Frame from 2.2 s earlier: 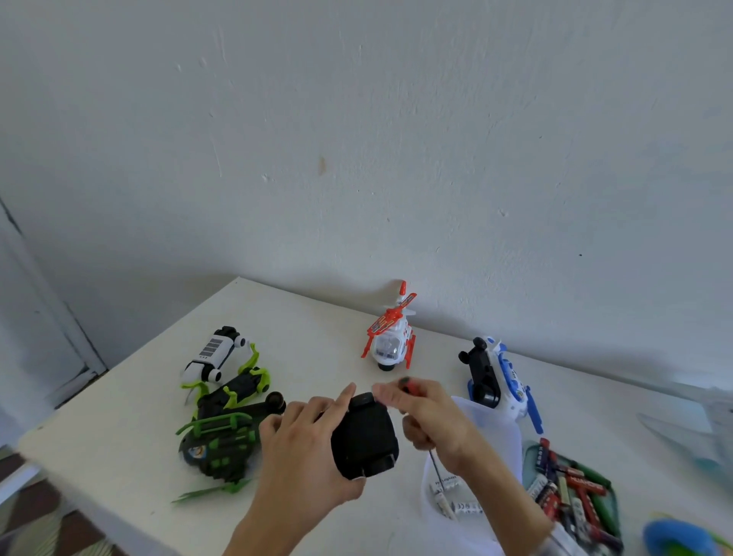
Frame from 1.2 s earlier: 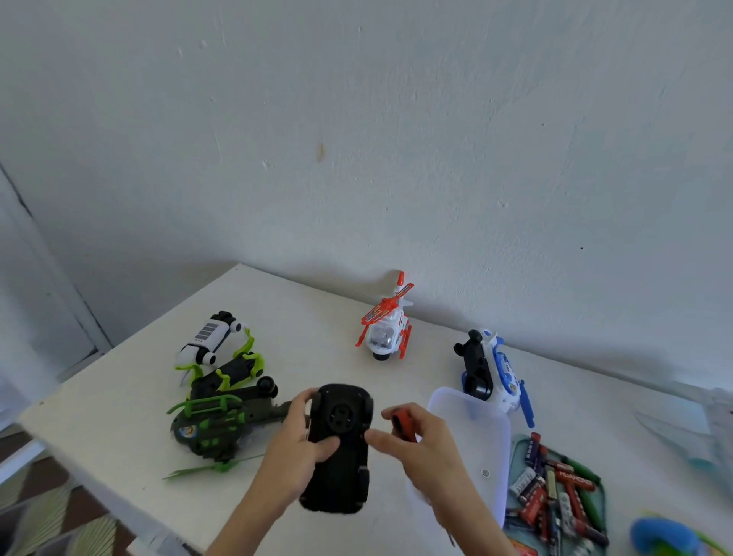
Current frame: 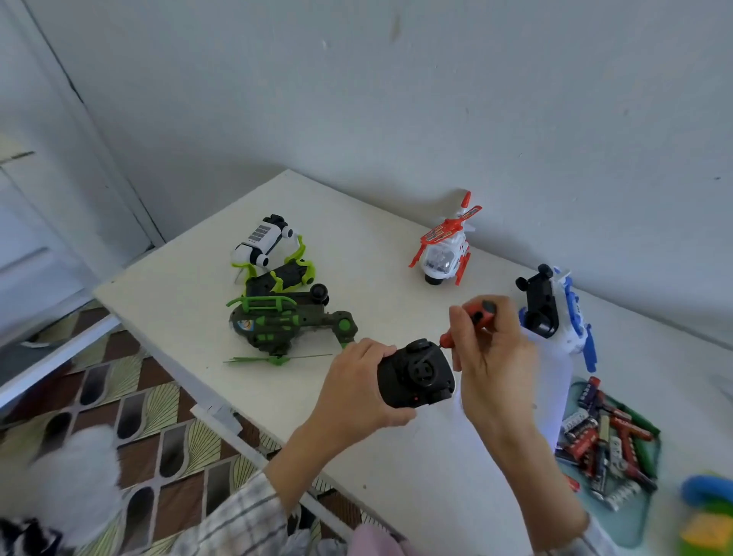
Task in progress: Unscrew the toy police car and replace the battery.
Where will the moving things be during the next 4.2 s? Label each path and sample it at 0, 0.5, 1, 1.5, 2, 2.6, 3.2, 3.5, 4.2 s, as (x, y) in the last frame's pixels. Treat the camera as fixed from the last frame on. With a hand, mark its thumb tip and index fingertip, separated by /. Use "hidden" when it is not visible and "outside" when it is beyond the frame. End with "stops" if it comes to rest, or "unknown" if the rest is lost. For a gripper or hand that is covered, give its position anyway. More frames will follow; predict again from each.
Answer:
white toy police car with black underside: (412, 376) (400, 382) (413, 377) (414, 376) (414, 375) (415, 381) (397, 379) (400, 379) (404, 379)
red-handled screwdriver: (456, 335) (415, 344) (447, 344) (448, 332) (453, 332) (474, 363) (438, 368) (439, 371) (466, 332)
black battery cover: (394, 383) (388, 384) (393, 381) (397, 379) (398, 379) (396, 382) (384, 308) (417, 327) (417, 330)
left hand: (417, 412)/(398, 351) (415, 410)/(392, 360) (419, 410)/(401, 350) (422, 408)/(405, 349) (426, 405)/(405, 347) (422, 401)/(403, 358) (416, 311)/(406, 301) (436, 313)/(415, 310) (395, 417)/(390, 349)
right hand: (452, 304)/(462, 315) (391, 338)/(406, 335) (443, 315)/(455, 330) (423, 320)/(442, 326) (431, 320)/(442, 327) (511, 339)/(486, 357) (404, 382)/(430, 372) (410, 385)/(434, 373) (434, 316)/(457, 342)

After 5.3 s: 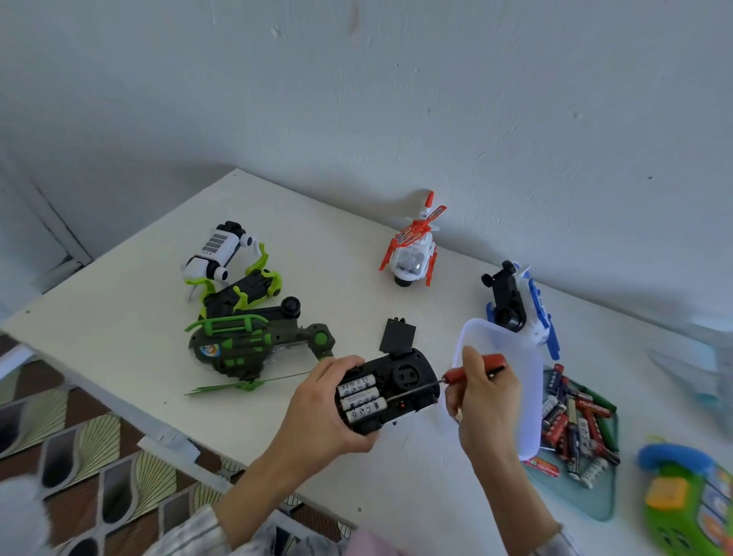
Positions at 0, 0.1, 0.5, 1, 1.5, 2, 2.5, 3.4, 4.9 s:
red-handled screwdriver: (447, 378) (445, 378) (411, 402) (454, 391) (511, 361) (448, 355) (444, 349) (395, 378) (414, 332)
white AA battery: (366, 409) (367, 405) (374, 405) (412, 383) hidden hidden hidden hidden hidden
white AA battery: (360, 398) (358, 397) (365, 395) (366, 395) (364, 393) (368, 391) (369, 390) (367, 392) (376, 387)
left hand: (380, 434)/(371, 365) (379, 431)/(371, 364) (383, 432)/(371, 360) (386, 431)/(375, 360) (385, 425)/(370, 351) (385, 429)/(369, 361) (388, 427)/(370, 358) (382, 427)/(367, 359) (394, 426)/(383, 360)
right hand: (468, 351)/(455, 373) (469, 350)/(454, 365) (403, 409)/(393, 411) (426, 367)/(445, 388) (489, 345)/(507, 380) (416, 333)/(443, 345) (417, 325)/(439, 340) (387, 368)/(381, 373) (392, 325)/(409, 331)

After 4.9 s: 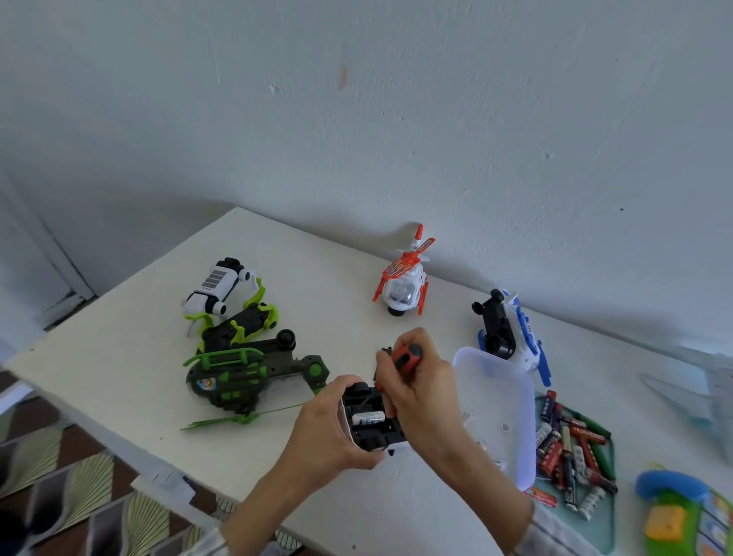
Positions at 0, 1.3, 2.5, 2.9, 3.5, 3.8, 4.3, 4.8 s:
white toy police car with black underside: (372, 416) (363, 417) (385, 421) (390, 426) (395, 421) (397, 408) (480, 373) (559, 392)
red-handled screwdriver: (402, 362) (378, 399) hidden hidden (425, 369) stops
left hand: (386, 457)/(374, 390) (387, 455)/(381, 389) (365, 457)/(379, 393) (366, 460)/(386, 394) (371, 461)/(392, 394) (371, 452)/(389, 381) (481, 427)/(467, 339) (574, 448)/(561, 353)
right hand: (380, 356)/(396, 361) (366, 410)/(371, 409) (423, 354)/(418, 342) (414, 358)/(419, 344) (556, 474)/(562, 434) (544, 468)/(559, 434) (561, 381)/(582, 366) (582, 375)/(589, 384)

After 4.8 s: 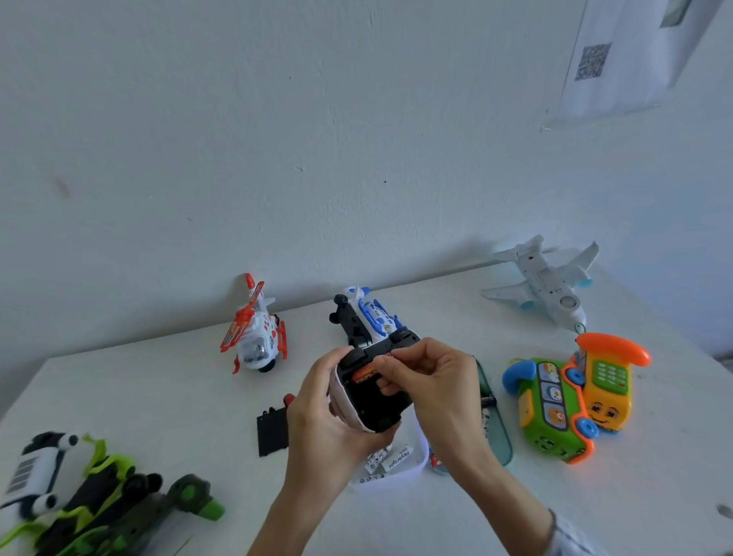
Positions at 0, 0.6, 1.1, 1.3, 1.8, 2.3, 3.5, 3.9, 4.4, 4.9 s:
white toy police car with black underside: (370, 384) (422, 376) (417, 369) (403, 383) (392, 385) (390, 377) (457, 197) (468, 191) (460, 317) (409, 329)
red AA battery: (366, 371) (405, 372) (393, 380) (390, 378) (372, 384) (369, 376) (442, 184) (441, 190) (450, 307) (390, 328)
red AA battery: hidden hidden hidden hidden (457, 370) (461, 358) (500, 158) (475, 249) (456, 319) (398, 338)
left hand: (400, 424)/(358, 349) (454, 414)/(404, 344) (438, 419)/(405, 358) (429, 426)/(398, 356) (414, 436)/(373, 372) (410, 423)/(369, 361) (493, 239)/(438, 152) (497, 245)/(438, 160) (489, 352)/(437, 283) (435, 363)/(379, 311)
right hand: (375, 360)/(386, 363) (412, 352)/(422, 372) (392, 362)/(396, 396) (427, 336)/(424, 363) (477, 353)/(460, 358) (471, 352)/(468, 353) (489, 169)/(504, 129) (443, 213)/(429, 200) (439, 334)/(455, 273) (444, 411)/(443, 407)

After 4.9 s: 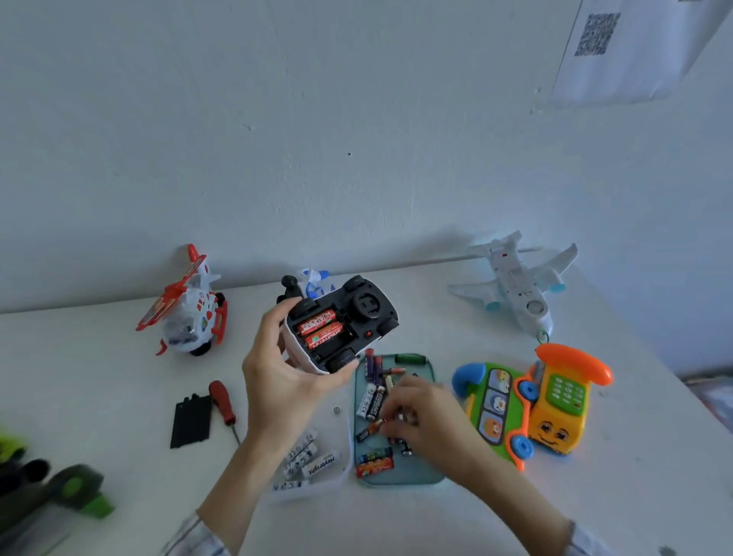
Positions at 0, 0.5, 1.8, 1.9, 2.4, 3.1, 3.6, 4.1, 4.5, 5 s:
white toy police car with black underside: (339, 326) (331, 318) (85, 301) (11, 319) outside outside outside outside outside outside
black battery cover: (191, 421) (191, 421) (191, 421) (191, 421) (192, 427) outside outside outside outside outside
red AA battery: (316, 322) (307, 317) (70, 305) (4, 323) outside outside hidden hidden hidden hidden
red AA battery: (324, 335) (315, 330) (91, 322) (25, 338) outside outside hidden hidden hidden hidden
red AA battery: (374, 467) (388, 398) (87, 340) (13, 357) outside outside hidden hidden hidden hidden
left hand: (362, 368)/(308, 301) (355, 366)/(299, 297) (163, 347)/(52, 274) (121, 358)/outside outside outside outside outside outside outside
right hand: (378, 421)/(377, 415) (382, 397)/(380, 389) (61, 345)/(142, 308) (74, 320)/(84, 316) (203, 424)/(181, 388) outside outside outside outside outside

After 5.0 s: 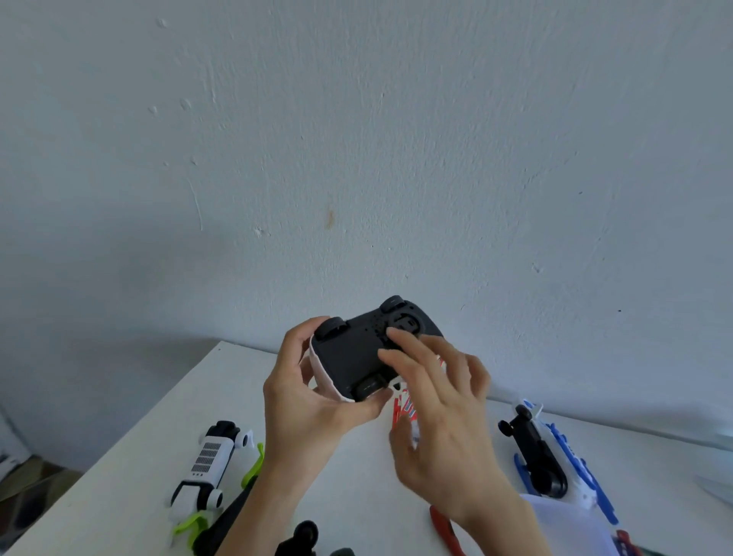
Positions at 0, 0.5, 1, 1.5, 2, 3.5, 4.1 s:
white toy police car with black underside: (370, 349) (371, 369) (329, 378) (283, 391) (281, 390) (271, 385) (271, 385)
black battery cover: (352, 357) (372, 347) hidden hidden hidden hidden hidden
white and red toy helicopter: (404, 410) (404, 410) (404, 410) (359, 380) (327, 378) (333, 373) (333, 373)
white and black robot dog toy: (207, 468) (207, 468) (207, 468) (207, 468) (207, 468) (280, 442) (361, 447)
white cover with black grille pattern: (207, 457) (207, 457) hidden hidden hidden (282, 442) (383, 451)
left hand: (394, 403)/(346, 326) (393, 397)/(364, 324) (350, 343)/(347, 352) (309, 357)/(301, 371) (297, 351)/(290, 358) (274, 488)/(293, 430) (354, 511)/(366, 400)
right hand: (405, 418)/(382, 349) (351, 390)/(388, 336) (403, 355)/(435, 349) (350, 391)/(370, 382) (318, 383)/(340, 368) (288, 532)/(312, 431) (348, 482)/(371, 434)

